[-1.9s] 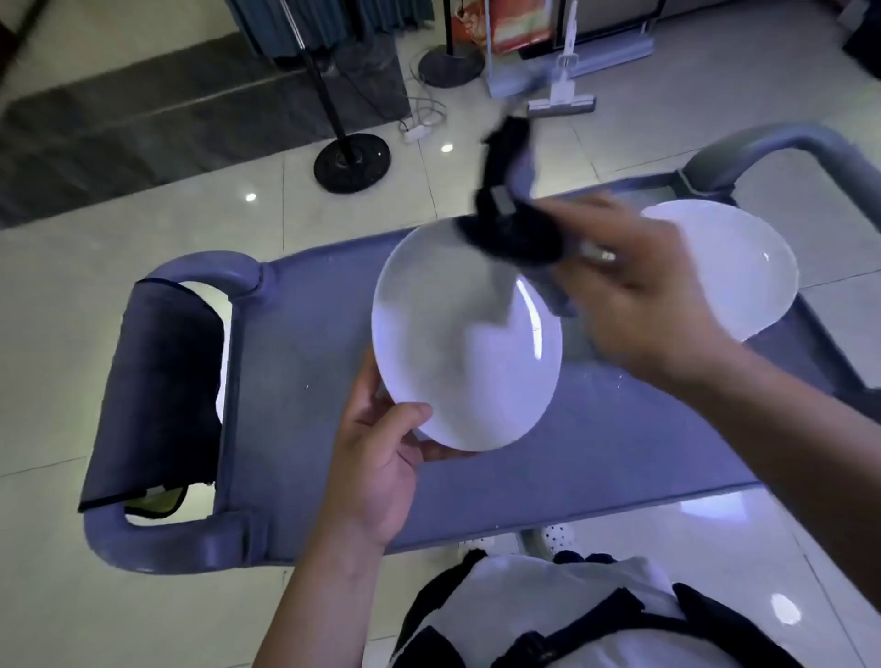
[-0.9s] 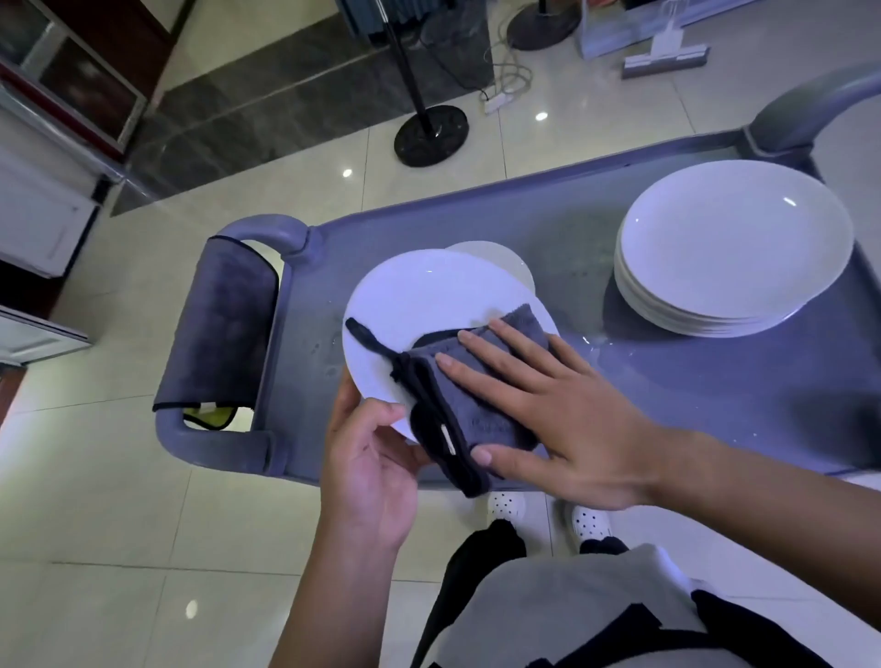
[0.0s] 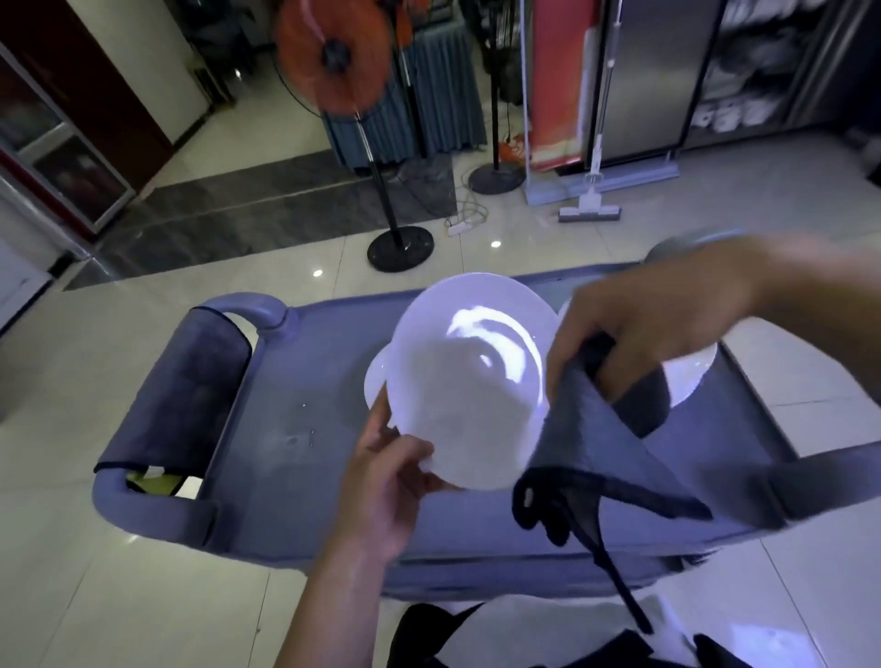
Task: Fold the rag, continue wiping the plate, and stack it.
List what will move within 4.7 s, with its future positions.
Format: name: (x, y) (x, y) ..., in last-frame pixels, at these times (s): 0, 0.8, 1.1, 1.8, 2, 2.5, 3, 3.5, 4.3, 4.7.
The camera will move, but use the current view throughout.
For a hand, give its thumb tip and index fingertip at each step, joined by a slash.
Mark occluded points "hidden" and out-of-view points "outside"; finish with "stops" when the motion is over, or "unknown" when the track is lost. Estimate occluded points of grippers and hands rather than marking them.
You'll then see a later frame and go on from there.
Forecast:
dark gray rag: (599, 441) (423, 339) (467, 363) (519, 394) (478, 394) (455, 438) (572, 463) (551, 423) (357, 323) (298, 370)
white round plate: (472, 380) (454, 419) (431, 386) (428, 418) (447, 424) (421, 428) (478, 406) (429, 400) (334, 378) (299, 379)
left hand: (437, 452)/(428, 372) (400, 464)/(404, 382) (394, 451)/(392, 370) (401, 451)/(394, 407) (420, 455)/(418, 416) (402, 447)/(405, 429) (381, 400)/(371, 395) (386, 432)/(388, 396) (325, 408)/(347, 371) (296, 429)/(307, 393)
right hand: (595, 398)/(557, 412) (431, 395)/(400, 327) (466, 418)/(451, 333) (538, 380)/(523, 379) (507, 410)/(475, 406) (511, 480)/(461, 446) (546, 434)/(523, 406) (540, 425)/(519, 417) (371, 329)/(334, 321) (321, 392)/(285, 400)

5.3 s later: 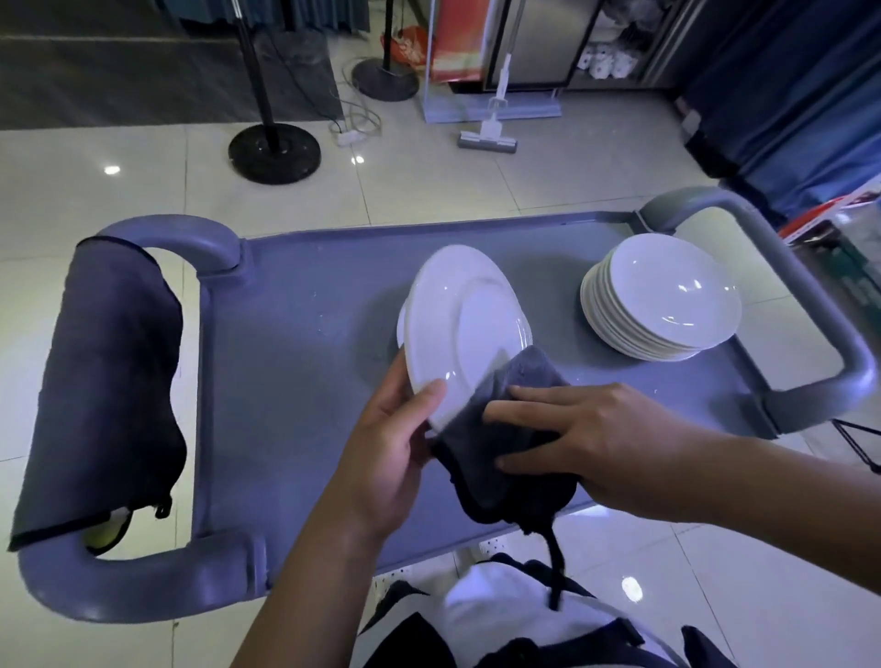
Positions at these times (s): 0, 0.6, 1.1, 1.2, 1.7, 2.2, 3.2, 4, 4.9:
dark gray rag: (505, 441) (625, 283) (501, 365) (518, 382) (675, 307) (544, 310) (545, 409) (549, 321) (602, 406)
white round plate: (465, 344) (476, 335) (495, 319) (508, 329) (527, 351) (515, 361) (469, 320) (559, 386) (516, 364)
left hand: (458, 384)/(460, 334) (437, 378)/(429, 325) (475, 356)/(450, 307) (486, 363)/(462, 316) (493, 401)/(462, 344) (454, 367)/(454, 328) (468, 344)/(455, 298) (556, 403)/(567, 353) (477, 368)/(478, 344)
right hand: (585, 457)/(509, 470) (634, 322)/(641, 339) (593, 404)/(493, 369) (619, 410)/(516, 387) (702, 329)/(690, 341) (548, 321)/(528, 255) (562, 434)/(539, 392) (574, 336)/(537, 303) (638, 428)/(600, 407)

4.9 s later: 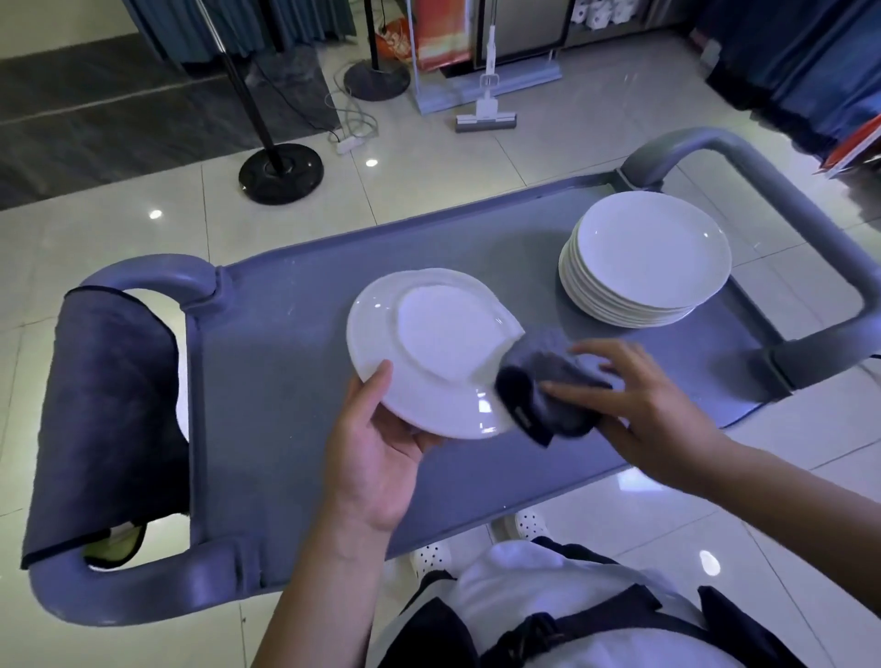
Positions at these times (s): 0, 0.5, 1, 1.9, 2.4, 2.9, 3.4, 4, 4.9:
dark gray rag: (551, 386) (520, 366) (556, 356) (674, 309) (625, 272) (685, 357) (651, 378) (675, 405) (672, 412)
white round plate: (438, 355) (473, 363) (529, 365) (626, 316) (656, 334) (609, 336) (656, 336) (550, 374) (626, 361)
left hand: (392, 366)/(402, 340) (431, 351)/(456, 340) (500, 329)/(507, 330) (629, 402)/(585, 317) (664, 414)/(634, 331) (614, 422)/(588, 328) (675, 415)/(622, 327) (553, 443)/(512, 388) (573, 391)/(580, 353)
right hand: (590, 404)/(548, 386) (585, 420)/(538, 356) (614, 382)/(589, 339) (714, 299)/(690, 286) (659, 320)/(629, 289) (703, 303)/(697, 296) (675, 355)/(645, 343) (690, 401)/(682, 406) (746, 347)/(713, 358)

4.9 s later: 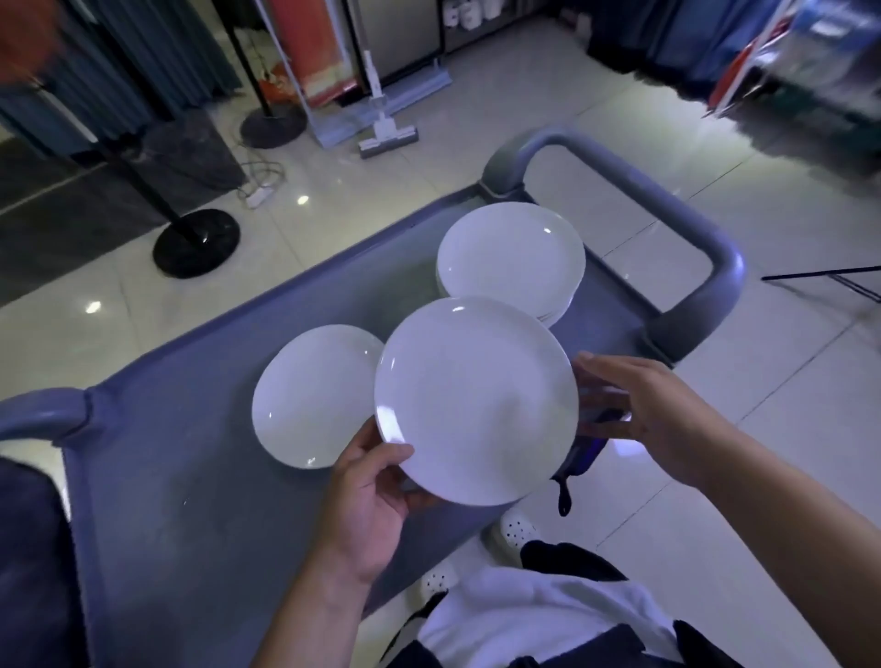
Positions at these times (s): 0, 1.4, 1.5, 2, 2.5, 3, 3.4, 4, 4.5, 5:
dark gray rag: (585, 448) (585, 448) (585, 448) (585, 448) (585, 448) (585, 448) (585, 448) (561, 419) (547, 405) (406, 320)
white round plate: (476, 399) (513, 262) (510, 263) stops
white round plate: (321, 397) (321, 397) (321, 397) (321, 397) (324, 398) (318, 397) (235, 414) (329, 427) (377, 406) (350, 367)
left hand: (416, 454)/(423, 408) (467, 305)/(456, 274) (467, 303)/(454, 272) (369, 370)/(333, 343) (277, 455)/(266, 419) (269, 440)/(252, 420) (225, 470)/(177, 414) (308, 480)/(264, 425) (350, 466)/(316, 405) (330, 450)/(289, 367)
right hand: (578, 360)/(556, 374) (544, 288)/(568, 220) (541, 286)/(567, 216) (436, 382)/(429, 341) (378, 383)/(376, 376) (363, 370)/(370, 365) (445, 426)/(436, 415) (578, 416)/(610, 410) (568, 399)/(570, 388) (400, 274)/(390, 267)

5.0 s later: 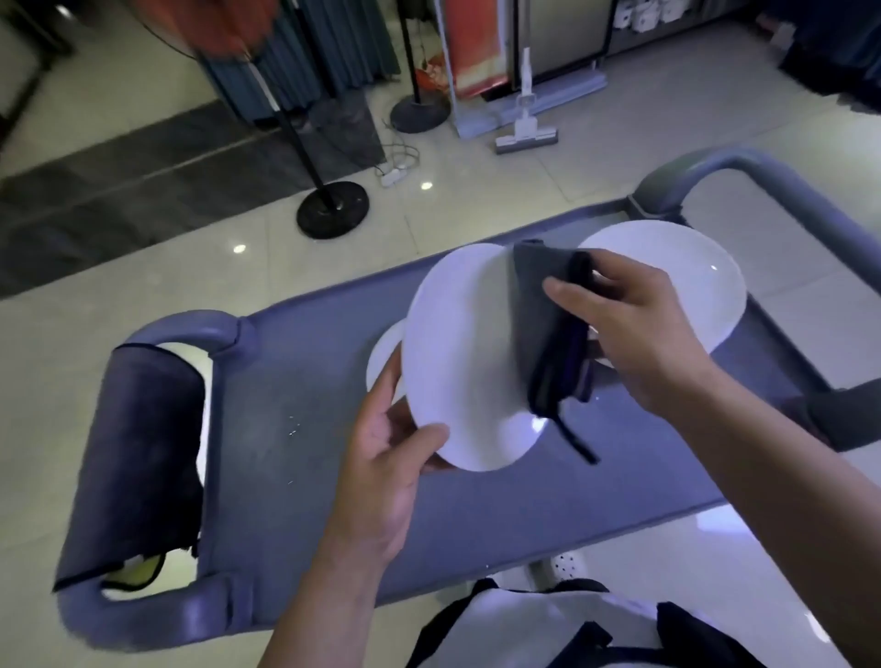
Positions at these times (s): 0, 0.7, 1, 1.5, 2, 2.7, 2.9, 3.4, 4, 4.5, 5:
dark gray rag: (551, 328) (378, 453) (414, 482) (542, 426) (414, 295) (465, 425) (503, 439) (363, 358) (403, 405) (461, 433) (421, 415)
white round plate: (478, 358) (378, 401) (377, 410) (392, 397) (426, 386) (387, 367) (387, 373) (384, 402) (336, 390) (349, 383) (387, 392)
left hand: (446, 432)/(428, 344) (306, 472)/(354, 436) (346, 502)/(309, 431) (362, 485)/(328, 418) (387, 453)/(368, 375) (346, 431)/(340, 363) (345, 432)/(343, 366) (338, 450)/(338, 382) (304, 441)/(292, 388) (329, 423)/(305, 369) (367, 426)/(356, 368)
right hand: (554, 280)/(546, 270) (398, 491)/(338, 497) (433, 522)/(366, 547) (544, 396)/(521, 382) (420, 372)/(369, 323) (473, 452)/(439, 429) (526, 402)/(513, 406) (363, 414)/(333, 368) (401, 455)/(380, 409) (474, 404)/(467, 399) (421, 495)/(397, 422)

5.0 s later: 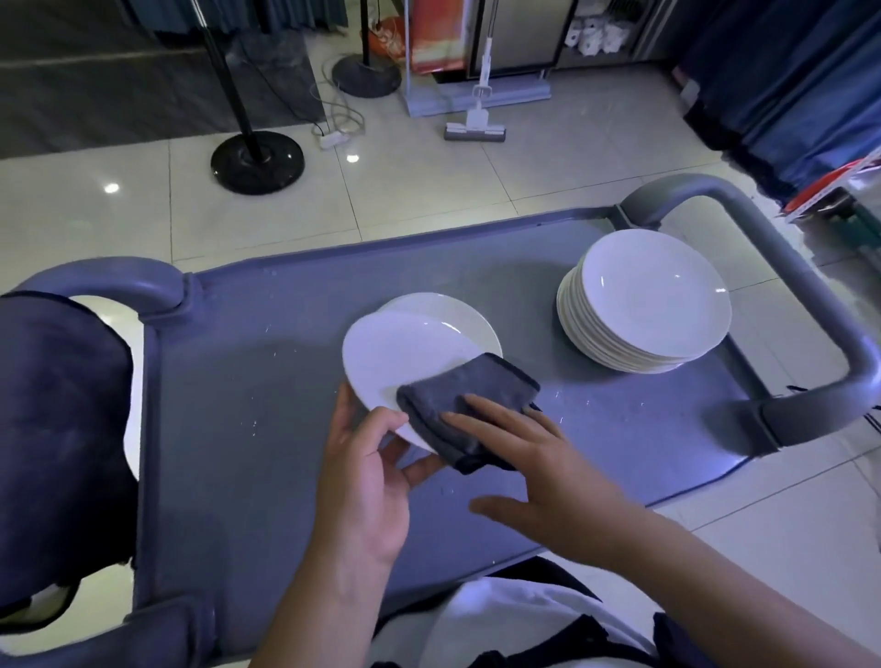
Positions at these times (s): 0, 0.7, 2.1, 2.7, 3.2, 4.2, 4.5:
dark gray rag: (468, 409) (622, 451) (529, 366) (534, 434) (584, 415) (562, 331) (487, 351)
white round plate: (424, 381) (520, 406) (489, 345) (486, 381) (477, 404) (494, 426) (501, 421)
left hand: (410, 421)/(397, 353) (393, 365)/(378, 352) (535, 429)/(532, 370) (472, 422)/(467, 381) (472, 458)/(420, 404) (441, 429)/(436, 405) (444, 420)/(450, 396)
right hand: (468, 497)/(444, 416) (601, 406)/(568, 389) (534, 431)/(515, 377) (580, 502)/(529, 487) (584, 394)/(569, 389) (573, 371)/(545, 325) (503, 404)/(470, 366)

